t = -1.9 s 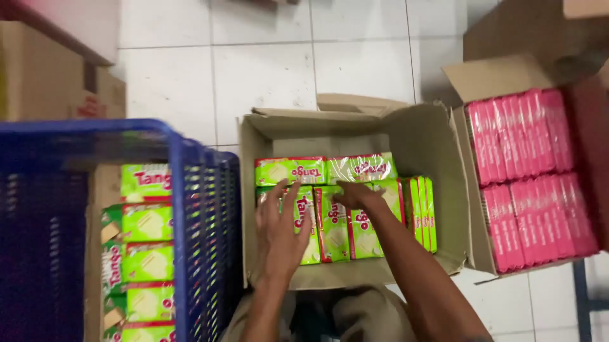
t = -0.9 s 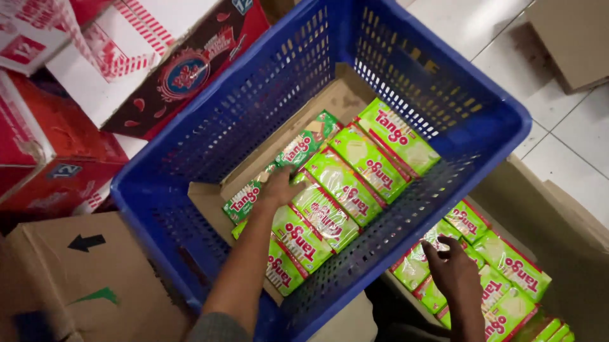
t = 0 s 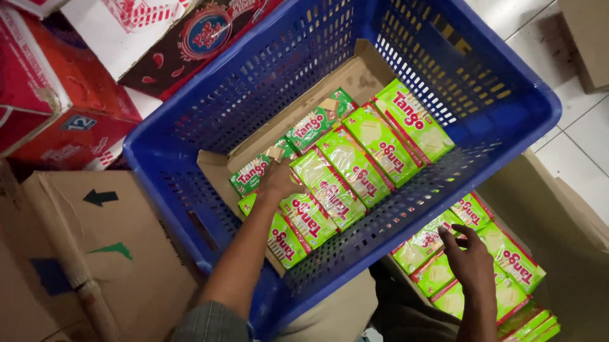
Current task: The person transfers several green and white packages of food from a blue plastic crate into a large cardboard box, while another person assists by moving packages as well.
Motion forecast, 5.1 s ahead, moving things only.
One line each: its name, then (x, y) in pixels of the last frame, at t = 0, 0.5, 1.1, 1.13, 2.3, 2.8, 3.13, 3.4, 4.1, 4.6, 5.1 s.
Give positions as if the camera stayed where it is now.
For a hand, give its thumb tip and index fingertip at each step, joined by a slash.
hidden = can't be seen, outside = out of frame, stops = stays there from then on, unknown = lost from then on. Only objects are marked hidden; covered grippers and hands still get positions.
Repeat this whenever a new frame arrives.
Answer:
stack of lime-green Tango wafer packs: (277, 234) (278, 236) (279, 237) (278, 237) (433, 176) (570, 292) outside (557, 325) (442, 212) (436, 211) (436, 213)
left hand: (310, 193)/(286, 157) (278, 221)/(267, 195) (263, 230)/(256, 200) (264, 230)/(255, 199) (398, 218)/(377, 121) (595, 309)/(563, 249) (499, 262)/(481, 235) (480, 227)/(470, 215) (482, 218)/(479, 204) (484, 221)/(480, 205) (568, 309)/(583, 279)
right hand: (442, 227)/(451, 228) (442, 231)/(450, 232) (447, 232)/(453, 234) (447, 232)/(453, 233) (497, 270)/(545, 249) (511, 313)/outside outside (543, 314)/(604, 328) (424, 209)/(461, 210) (417, 224)/(440, 211) (411, 244)/(423, 229)

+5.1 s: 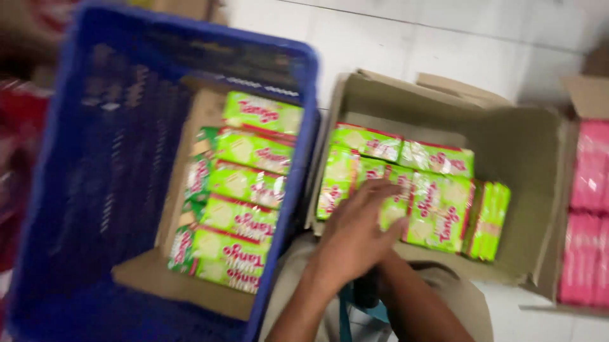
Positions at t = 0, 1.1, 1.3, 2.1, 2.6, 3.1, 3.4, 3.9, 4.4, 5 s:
stack of dark green Tango wafer packs: (184, 239) (191, 231) (191, 232) (117, 120) (432, 134) (402, 110) (376, 111) (370, 115) (371, 117) (367, 120)
left hand: (405, 223)/(401, 189) (195, 231)/(174, 227) (196, 243)/(177, 235) (141, 179)/(47, 147) (425, 162)/(450, 110) (373, 99)/(366, 62) (368, 87)/(348, 59) stops
right hand: (340, 215)/(344, 195) (343, 209)/(343, 197) (341, 208)/(341, 196) (377, 196)/(380, 169) (454, 172)/(465, 108) (414, 132)/(427, 100) (387, 129)/(391, 103) (377, 119)/(377, 121) (383, 121)/(386, 120) (382, 129)/(385, 126)

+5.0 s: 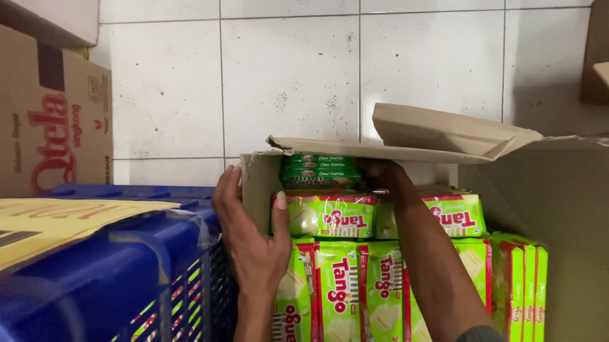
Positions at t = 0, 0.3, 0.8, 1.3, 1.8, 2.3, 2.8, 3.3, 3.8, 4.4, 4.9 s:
stack of dark green Tango wafer packs: (322, 172) (323, 175) (320, 190) (320, 190) (320, 190) (320, 190) (320, 190) (320, 190) (320, 190) hidden hidden
stack of dark green Tango wafer packs: (71, 331) (71, 331) (71, 331) (71, 331) (76, 326) (66, 337) outside hidden (500, 210) (325, 180) (326, 189)
left hand: (277, 198)/(235, 169) (278, 198)/(237, 169) (286, 214)/(242, 182) unknown
right hand: (345, 181)/(348, 171) (349, 179)/(353, 168) (368, 190)/(377, 179) outside outside outside outside unknown

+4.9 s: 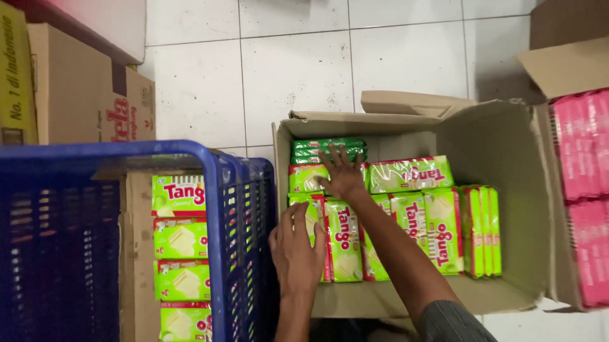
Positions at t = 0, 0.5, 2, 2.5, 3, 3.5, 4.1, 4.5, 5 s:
lime-green Tango wafer pack: (179, 195) (179, 195) (148, 225) (305, 261) (384, 220) (359, 229) (342, 238) stops
left hand: (316, 226)/(306, 204) (347, 317)/(338, 283) (161, 236)/(140, 225) (295, 289)/(267, 230) (353, 281)/(329, 257) (318, 254)/(306, 235) (316, 250)/(305, 232) stops
right hand: (314, 175)/(319, 150) (315, 220)/(317, 211) (276, 263)/(295, 236) (360, 264)/(321, 228) (383, 229)/(389, 213) (368, 233)/(375, 222) (349, 248)/(360, 235) (341, 253)/(357, 229) (339, 245)/(356, 234)

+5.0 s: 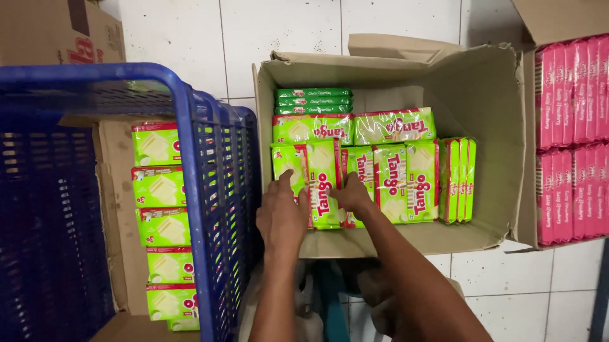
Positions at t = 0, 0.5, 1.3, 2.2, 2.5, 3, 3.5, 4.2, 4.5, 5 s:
lime-green Tango wafer pack: (324, 183) (330, 110) (310, 99) (311, 99) (309, 100) (312, 100) (313, 99) (315, 128) stops
left hand: (304, 193)/(291, 173) (304, 194)/(293, 174) (316, 191)/(303, 171) (320, 195)/(307, 173) (319, 197)/(307, 174) (327, 195)/(313, 174) (327, 194)/(314, 173) (332, 195)/(318, 174) (330, 195)/(316, 175) (323, 202)/(312, 176)
right hand: (324, 192)/(340, 184) (350, 110)/(345, 98) (289, 113)/(299, 86) (286, 127)/(278, 107) (328, 107)/(337, 85) (337, 94)/(345, 92) (331, 87)/(353, 89) (336, 129)/(355, 103) (310, 125)/(310, 105) (300, 130)/(296, 111)

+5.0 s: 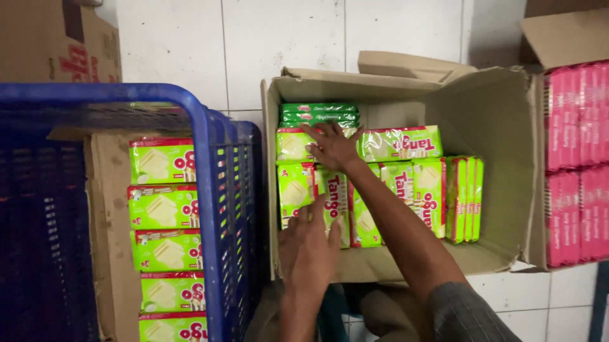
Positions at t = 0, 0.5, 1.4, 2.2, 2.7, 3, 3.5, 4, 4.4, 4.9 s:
lime-green Tango wafer pack: (164, 161) (164, 161) (174, 164) (0, 215) (406, 194) (447, 152) (399, 140) (413, 143) (408, 145) (399, 188)
left hand: (336, 225)/(325, 197) (349, 230)/(336, 206) (146, 170)/(110, 174) outside (363, 239)/(333, 196) (357, 239)/(334, 213) (344, 220)/(332, 198) (340, 220)/(325, 199) (333, 221)/(318, 199) outside
right hand: (308, 146)/(302, 126) (320, 180)/(324, 172) (256, 256)/(274, 222) (287, 231)/(300, 203) (464, 188)/(449, 165) (475, 150)/(483, 146) (423, 144)/(440, 139) (370, 138)/(379, 110) (349, 161)/(364, 127) (351, 224)/(355, 181)

